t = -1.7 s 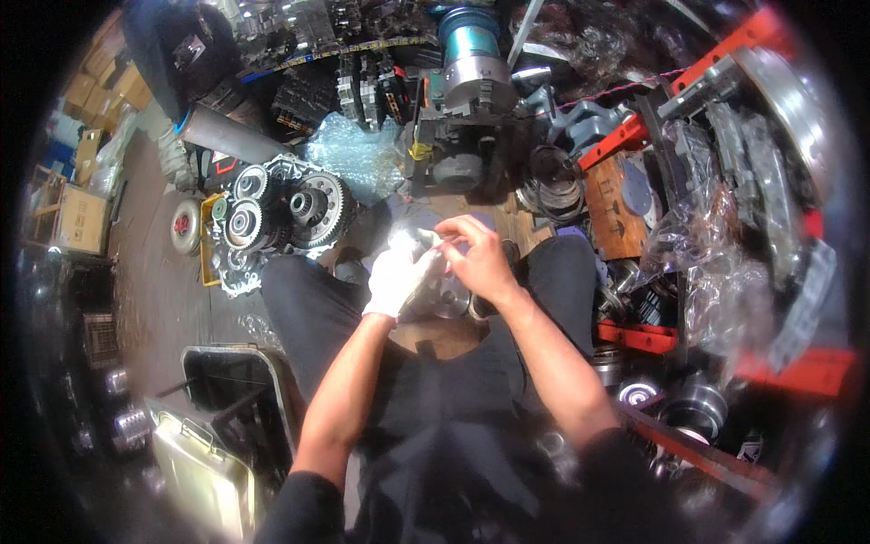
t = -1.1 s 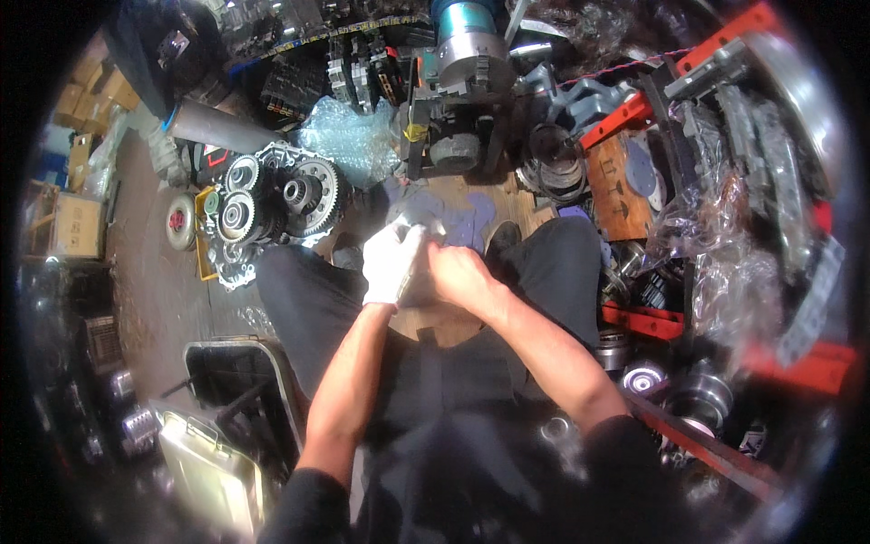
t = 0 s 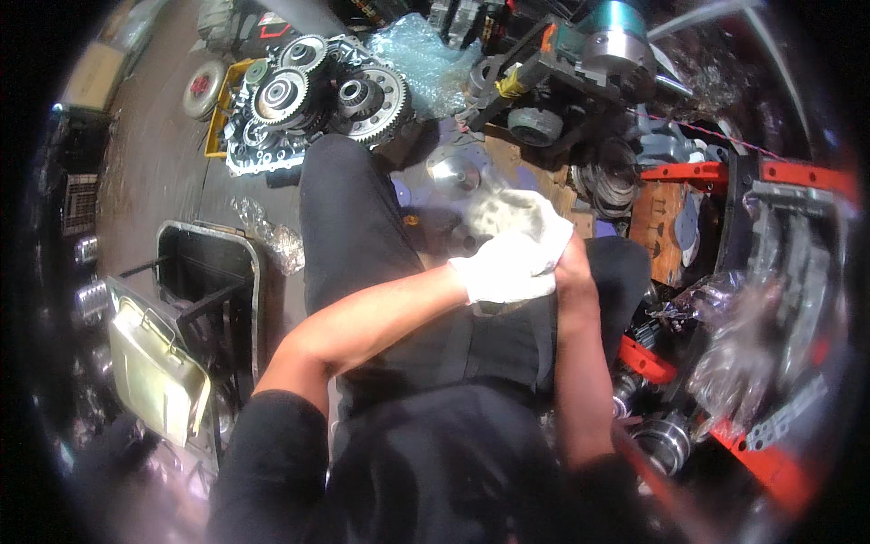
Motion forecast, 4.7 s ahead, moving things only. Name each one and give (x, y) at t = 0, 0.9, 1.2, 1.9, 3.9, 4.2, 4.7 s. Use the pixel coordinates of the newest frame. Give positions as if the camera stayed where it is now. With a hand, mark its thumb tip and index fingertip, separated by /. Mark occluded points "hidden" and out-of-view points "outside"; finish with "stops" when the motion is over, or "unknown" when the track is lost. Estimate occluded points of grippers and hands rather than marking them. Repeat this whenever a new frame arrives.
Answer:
steel pulley shaft with disc: (455, 173) (455, 173) (455, 173) (455, 173) (535, 209) (547, 197) (549, 176)
left hand: (550, 284)/(542, 267) (551, 312)/(547, 302) (549, 313)/(544, 302) (539, 255)/(521, 251) (517, 147)/(549, 173) (561, 115)/(598, 155) (567, 114)/(596, 131)
right hand: (541, 211)/(512, 199) (538, 184)/(504, 177) (544, 177)/(521, 181) (525, 149)/(503, 157) (557, 262)/(565, 235) (582, 212)/(598, 179) (606, 173)/(609, 137)

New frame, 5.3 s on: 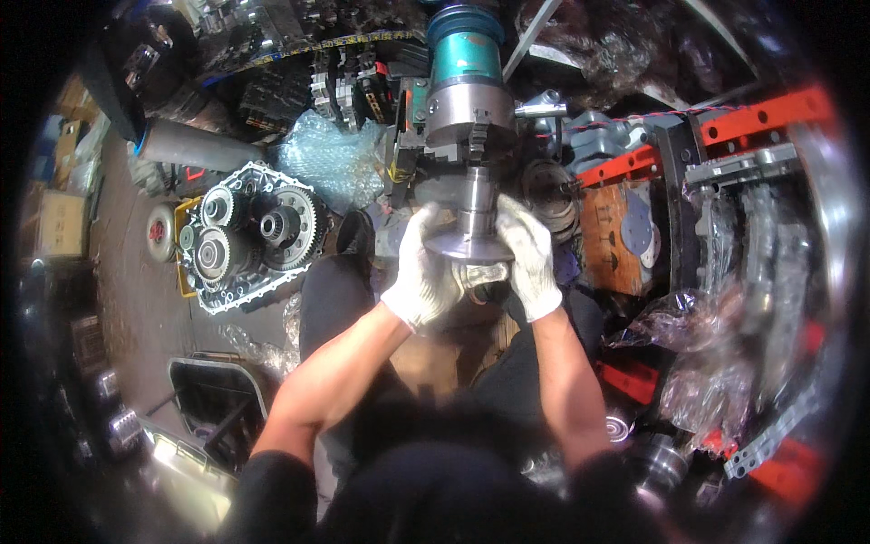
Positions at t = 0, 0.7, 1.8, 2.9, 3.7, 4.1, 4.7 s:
steel pulley shaft with disc: (473, 238) (489, 224) (490, 213) stops
T-handle chuck key: (544, 107) (544, 107) (567, 118) (555, 117) (545, 109) (558, 114) (558, 113)
left hand: (427, 199)/(487, 210) (435, 197)/(502, 208) (497, 234)/(502, 223) (498, 233)/(501, 221) (494, 231)/(504, 214) stops
right hand: (502, 223)/(497, 200) (536, 183)/(500, 186) (569, 158)/(570, 138) (579, 104)/(576, 80) (588, 169)/(584, 143) (583, 152)/(582, 135) (579, 100)/(577, 87)

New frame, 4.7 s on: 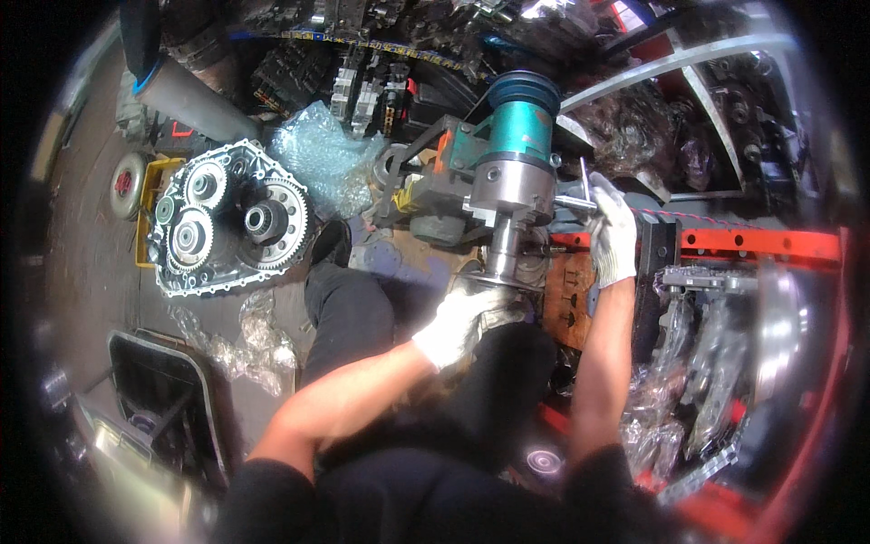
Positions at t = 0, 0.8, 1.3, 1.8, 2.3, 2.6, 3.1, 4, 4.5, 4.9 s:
right hand: (598, 192)/(596, 175) (585, 242)/(579, 231) (573, 239)/(570, 225) (590, 214)/(593, 191) (592, 178)/(595, 161) (617, 200)/(619, 179) (590, 249)/(589, 233) (605, 203)/(590, 192) (525, 281)/(516, 256) (514, 278)/(509, 260)

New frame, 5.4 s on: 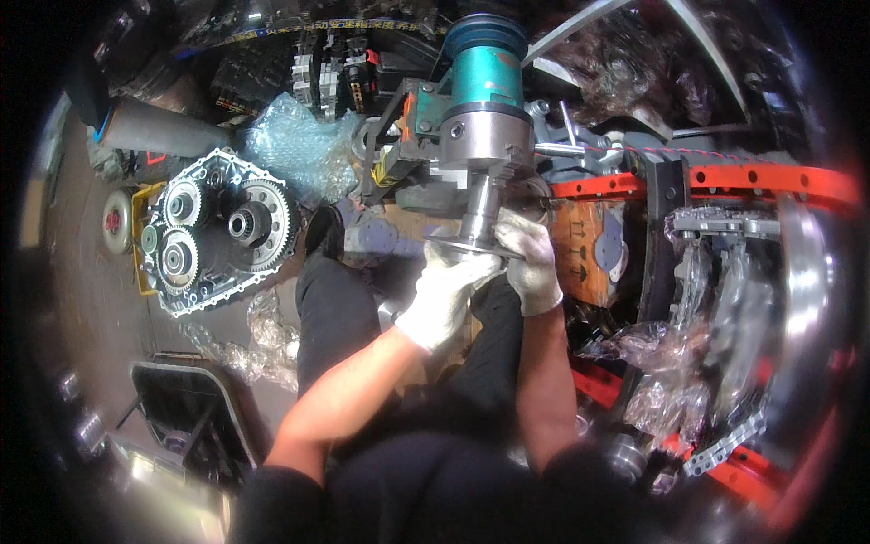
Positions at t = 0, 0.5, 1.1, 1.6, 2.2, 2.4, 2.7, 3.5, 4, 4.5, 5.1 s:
steel pulley shaft with disc: (474, 239) (478, 238) (480, 237) (481, 238) (478, 240) (479, 241) (479, 241) (477, 228) (485, 229) stops
left hand: (488, 258)/(485, 235) (476, 254)/(490, 235) (475, 252)/(495, 239) (479, 258)/(494, 235) (473, 256)/(494, 239) (475, 257)/(494, 237) (486, 263)/(502, 235) (487, 249)/(484, 235) (501, 250)/(466, 227) (500, 250)/(462, 227) (510, 253)/(452, 223)
right hand: (500, 237)/(488, 223) (514, 230)/(496, 215) (572, 125)/(563, 112) (584, 194)/(574, 181) (588, 220)/(590, 190) (542, 249)/(547, 227) (532, 252)/(517, 235) (541, 233)/(514, 221) (538, 233)/(517, 218) (574, 225)/(577, 209) (580, 180)/(583, 156)

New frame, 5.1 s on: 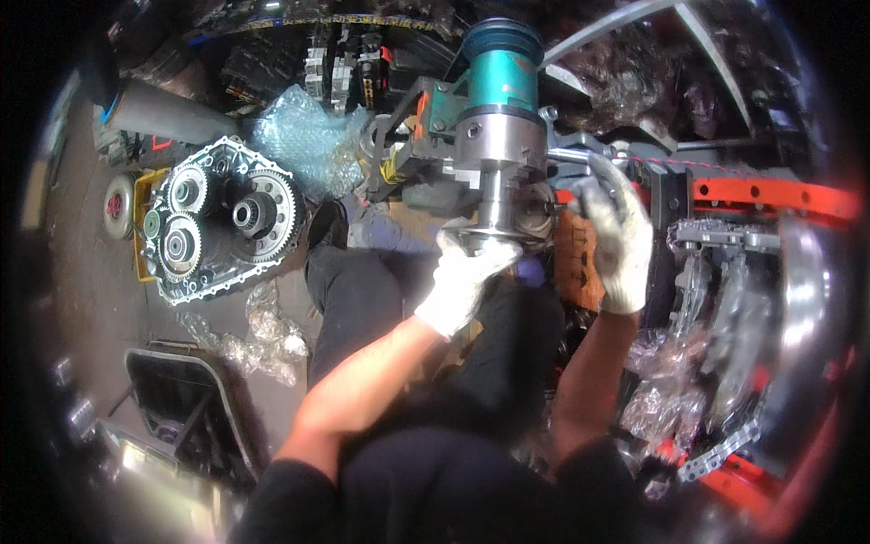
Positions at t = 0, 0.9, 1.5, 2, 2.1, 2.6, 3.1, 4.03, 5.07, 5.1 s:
T-handle chuck key: (579, 155) (573, 158) (572, 161) (573, 158) (572, 158) (566, 164) (567, 165) (563, 166) (530, 176) (529, 175)
left hand: (517, 255)/(460, 223) (520, 258)/(453, 220) (519, 253)/(453, 222) (514, 248)/(452, 222) (516, 246)/(451, 220) (517, 251)/(448, 218) (519, 263)/(453, 221) (494, 250)/(459, 215) (489, 242)/(456, 216) (488, 243)/(455, 217)
right hand: (590, 187)/(593, 164) (566, 137)/(560, 137) (574, 146)/(564, 134) (568, 141)/(561, 119) (568, 140)/(561, 118) (568, 123)/(556, 130) (564, 128)/(552, 132) (562, 133)/(553, 132) (542, 146)/(539, 141) (546, 147)/(543, 143)

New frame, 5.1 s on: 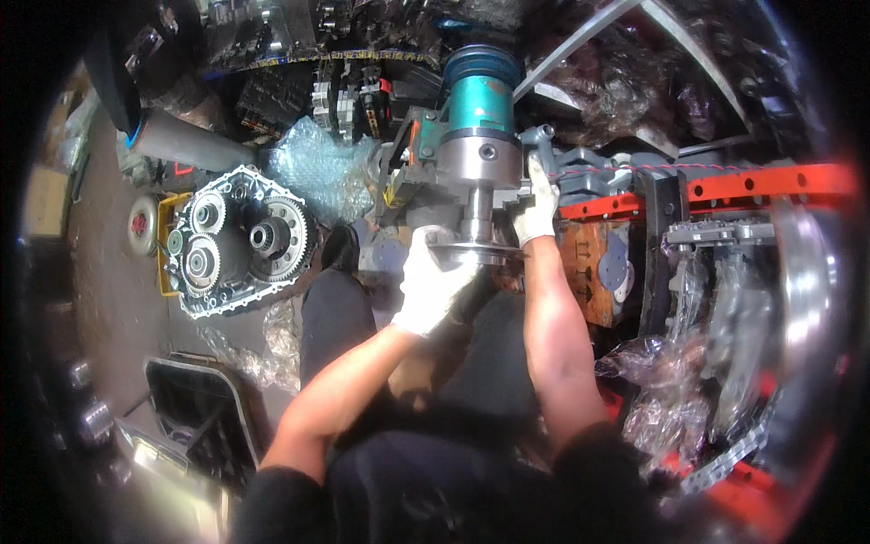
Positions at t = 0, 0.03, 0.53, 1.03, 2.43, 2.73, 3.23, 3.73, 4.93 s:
steel pulley shaft with disc: (477, 242) (477, 241) (475, 241) (481, 243) (483, 247) (482, 246) (482, 244) (485, 246) (475, 215)
T-handle chuck key: (526, 194) (526, 193) hidden hidden (535, 163) (538, 164) (542, 166) (549, 176) (542, 179)
left hand: (477, 258)/(447, 235) (476, 258)/(446, 235) (470, 257)/(449, 234) (477, 255)/(467, 227) (485, 265)/(462, 237) (488, 270)/(463, 236) (485, 265)/(462, 240) (477, 259)/(465, 235) (505, 260)/(505, 253)
right hand: (534, 164)/(532, 159) (538, 165)/(536, 161) (565, 176)/(556, 180) (521, 133)/(520, 123) (548, 152)/(535, 137) (550, 146)/(538, 131) (544, 147)/(534, 139) (544, 161)/(534, 155) (549, 168)/(543, 156)

